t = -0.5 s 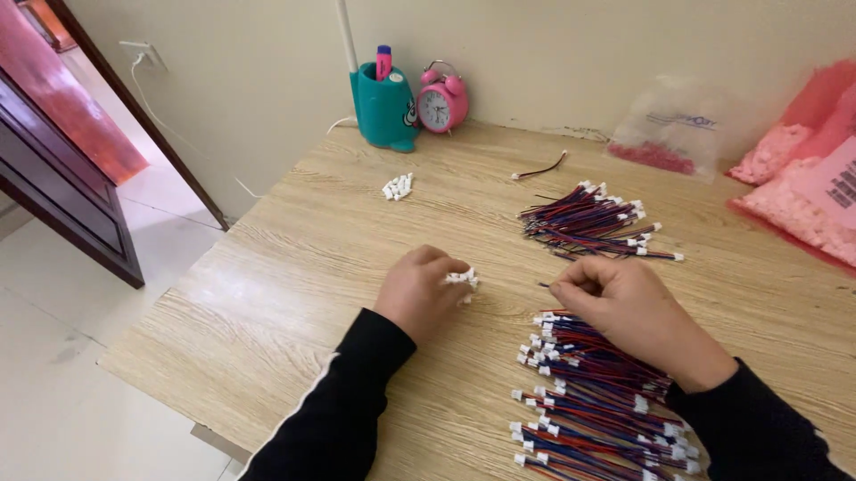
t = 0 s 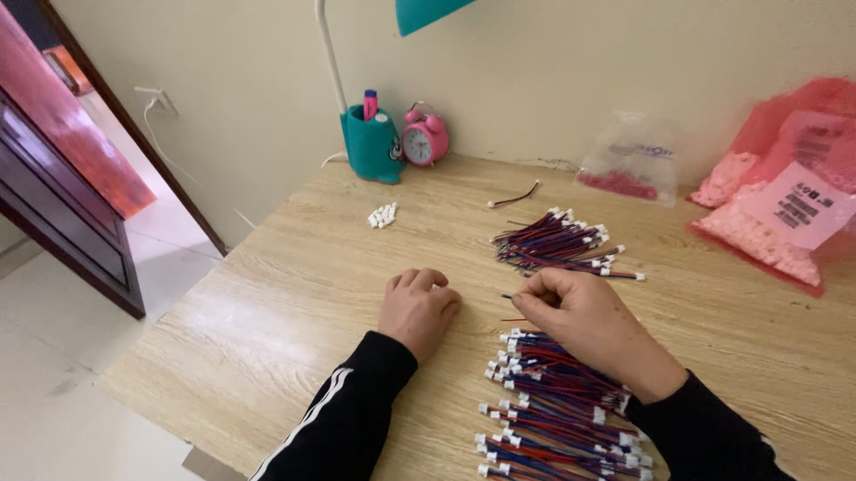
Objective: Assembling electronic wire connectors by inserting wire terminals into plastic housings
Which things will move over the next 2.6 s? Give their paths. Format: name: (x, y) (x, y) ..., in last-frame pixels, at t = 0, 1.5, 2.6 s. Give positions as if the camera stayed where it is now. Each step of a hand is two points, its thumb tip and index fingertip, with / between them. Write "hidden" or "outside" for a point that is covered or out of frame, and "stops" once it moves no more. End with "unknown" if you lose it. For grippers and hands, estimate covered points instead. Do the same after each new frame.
short blue and red wire pair: (512, 301) (533, 291) (534, 294)
left hand: (458, 307)/(455, 302) (511, 285)/(518, 278) (518, 292)/(522, 284)
right hand: (520, 303)/(518, 304) (542, 289)/(544, 302) (536, 293)/(539, 303)

